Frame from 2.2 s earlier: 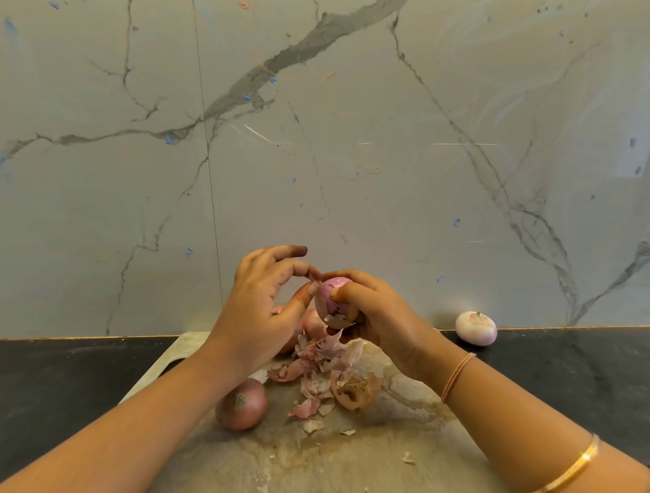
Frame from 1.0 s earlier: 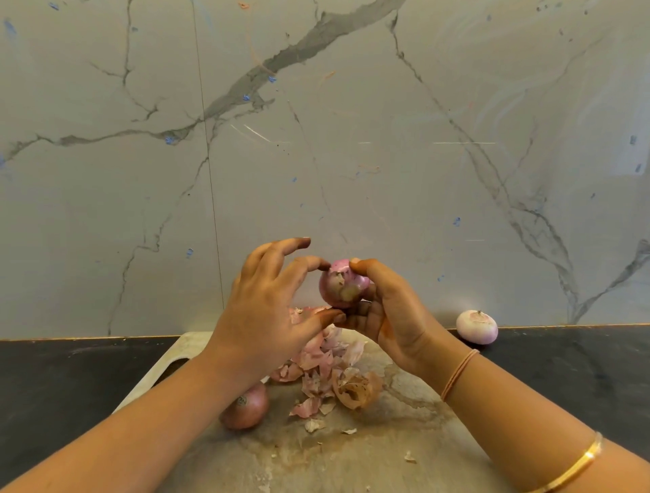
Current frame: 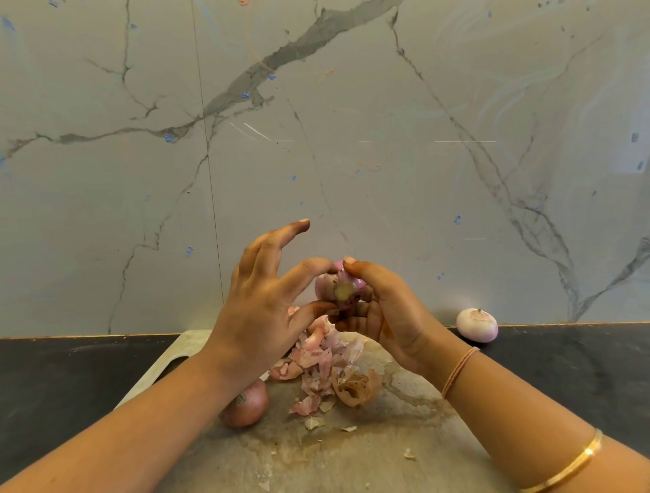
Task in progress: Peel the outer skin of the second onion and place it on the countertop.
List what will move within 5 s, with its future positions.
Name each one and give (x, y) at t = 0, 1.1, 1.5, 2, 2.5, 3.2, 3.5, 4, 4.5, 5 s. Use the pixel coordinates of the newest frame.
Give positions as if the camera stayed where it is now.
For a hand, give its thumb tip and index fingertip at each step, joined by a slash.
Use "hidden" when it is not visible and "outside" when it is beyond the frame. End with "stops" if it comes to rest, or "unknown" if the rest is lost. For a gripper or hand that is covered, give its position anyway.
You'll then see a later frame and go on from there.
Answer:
pink-purple onion: (339, 286) (337, 287) (347, 282) (344, 289) (343, 293) (347, 290) (364, 282) (343, 280) (342, 274) (349, 295)
left hand: (327, 301)/(330, 266) (322, 286)/(315, 290) (299, 288)/(293, 300) (328, 306)/(330, 270) (328, 309)/(330, 270) (324, 293)/(328, 282) (319, 285)/(320, 276) (339, 306)/(330, 260) (341, 306)/(321, 256) (338, 302)/(340, 272)
right hand: (343, 256)/(329, 275) (333, 274)/(333, 278) (344, 266)/(335, 273) (349, 271)/(328, 279) (345, 272)/(330, 280) (349, 269)/(333, 277) (370, 265)/(350, 263) (343, 260)/(321, 275) (352, 248)/(324, 268) (355, 252)/(336, 283)

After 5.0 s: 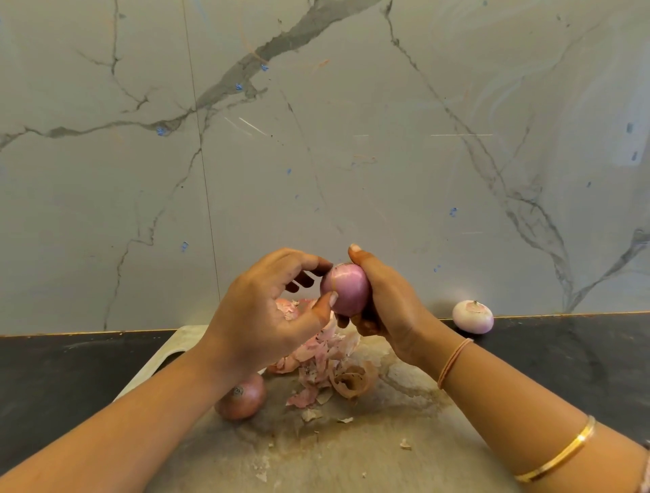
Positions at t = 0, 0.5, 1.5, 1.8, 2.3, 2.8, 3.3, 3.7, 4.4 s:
pink-purple onion: (345, 289) (347, 304) (348, 306) (349, 297) (343, 297) (310, 268) (326, 286) (324, 291) (319, 287)
left hand: (334, 295)/(336, 265) (339, 307)/(343, 290) (333, 292)/(338, 287) (351, 304)/(355, 278) (354, 330)/(357, 266) (316, 261)/(310, 240) (315, 265)/(319, 257) (305, 268)/(314, 264) (292, 263)/(302, 258)
right hand: (351, 245)/(332, 277) (351, 268)/(340, 301) (348, 279)/(340, 311) (352, 279)/(341, 313) (354, 274)/(338, 304) (327, 260)/(321, 248) (295, 298)/(316, 262) (293, 305)/(316, 268) (311, 275)/(319, 270)

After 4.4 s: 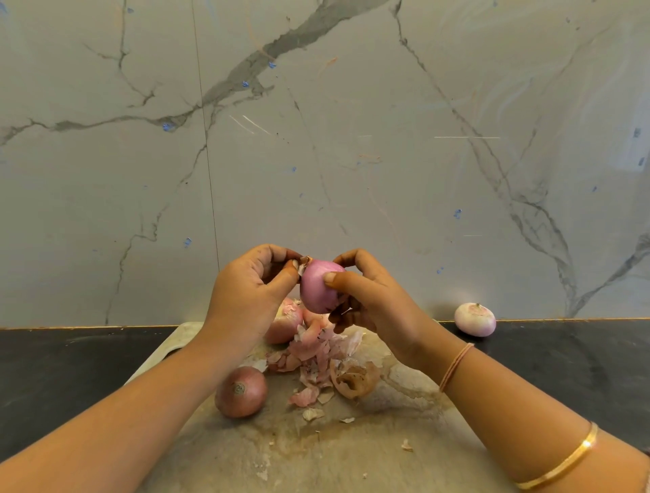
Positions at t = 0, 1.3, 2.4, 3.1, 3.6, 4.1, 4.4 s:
pink-purple onion: (322, 286) (336, 278) (337, 282) (337, 280) (334, 284) (327, 287) (332, 285)
left hand: (295, 261)/(306, 257) (302, 270)/(306, 268) (304, 275)/(309, 271) (299, 270)/(305, 263) (308, 276)/(312, 275) (303, 280)/(305, 277) (301, 276)/(307, 275)
right hand: (314, 273)/(323, 268) (334, 264)/(325, 274) (339, 278)/(318, 272) (341, 259)/(318, 277) (335, 258)/(321, 275) (325, 261)/(316, 278) (338, 248)/(320, 279)

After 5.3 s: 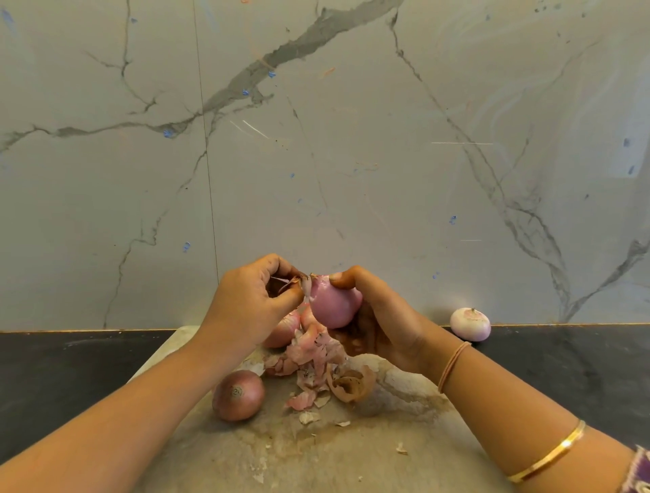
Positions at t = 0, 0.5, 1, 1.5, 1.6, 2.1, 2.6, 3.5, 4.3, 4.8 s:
pink-purple onion: (335, 301) (324, 293) (326, 288) (324, 285) (325, 283) (326, 288) (334, 284) (329, 276) (326, 285) (325, 283)
left hand: (308, 282)/(307, 281) (309, 276)/(311, 270) (298, 271)/(307, 270) (296, 267)/(298, 267) (296, 269)/(301, 270) (283, 273)/(288, 275) (294, 267)/(297, 268) (293, 269)/(294, 271) (313, 277)/(317, 279) (296, 269)/(304, 277)
right hand: (323, 280)/(314, 309) (325, 277)/(314, 278) (314, 277)/(323, 270) (320, 277)/(313, 267) (319, 278)/(326, 262) (338, 281)/(321, 282) (343, 274)/(322, 286) (313, 279)/(323, 253) (322, 284)/(318, 268) (330, 282)/(314, 271)

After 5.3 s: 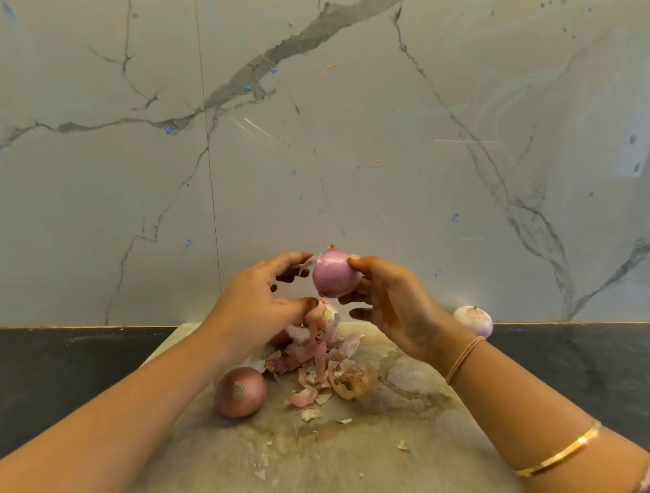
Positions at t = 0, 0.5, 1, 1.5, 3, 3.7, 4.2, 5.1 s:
pink-purple onion: (335, 273) (330, 285) (329, 291) (330, 289) (334, 282) (332, 304) (334, 298) (324, 281)
left hand: (319, 300)/(320, 256) (345, 315)/(322, 262) (338, 321)/(311, 294) (325, 277)/(322, 277) (326, 300)/(326, 266) (321, 324)/(323, 308) (318, 319)/(304, 311) (303, 267)/(326, 256)
right hand: (346, 261)/(328, 273) (333, 278)/(310, 278) (323, 294)/(312, 286) (313, 310)/(322, 265) (341, 262)/(325, 276) (325, 291)/(323, 287) (331, 284)/(325, 285) (319, 288)/(317, 251)

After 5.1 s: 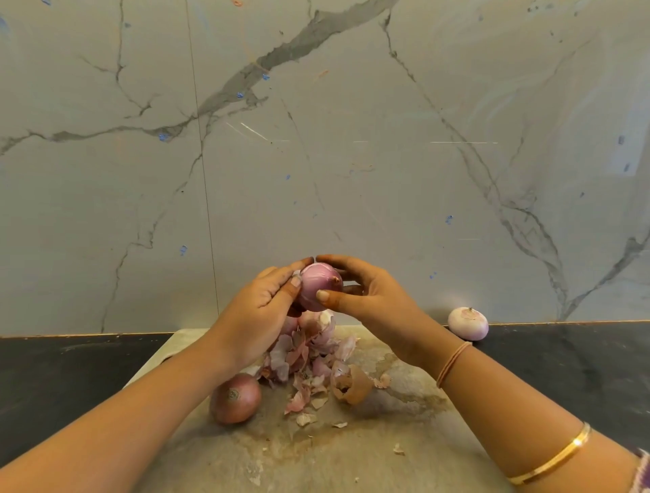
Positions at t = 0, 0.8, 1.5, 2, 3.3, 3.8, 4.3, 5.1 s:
pink-purple onion: (319, 286) (329, 291) (323, 292) (333, 289) (336, 294) (319, 293) (317, 301) (310, 298)
left hand: (297, 272)/(320, 261) (316, 279)/(317, 285) (291, 269)/(294, 277) (320, 299)/(333, 259) (327, 323)/(311, 277) (314, 284)/(318, 288) (303, 298)/(297, 309) (268, 282)/(283, 294)
right hand: (314, 293)/(312, 255) (312, 285)/(310, 263) (311, 290)/(311, 267) (336, 278)/(314, 268) (324, 282)/(322, 271) (304, 302)/(308, 260) (301, 314)/(303, 275) (304, 319)/(300, 271)

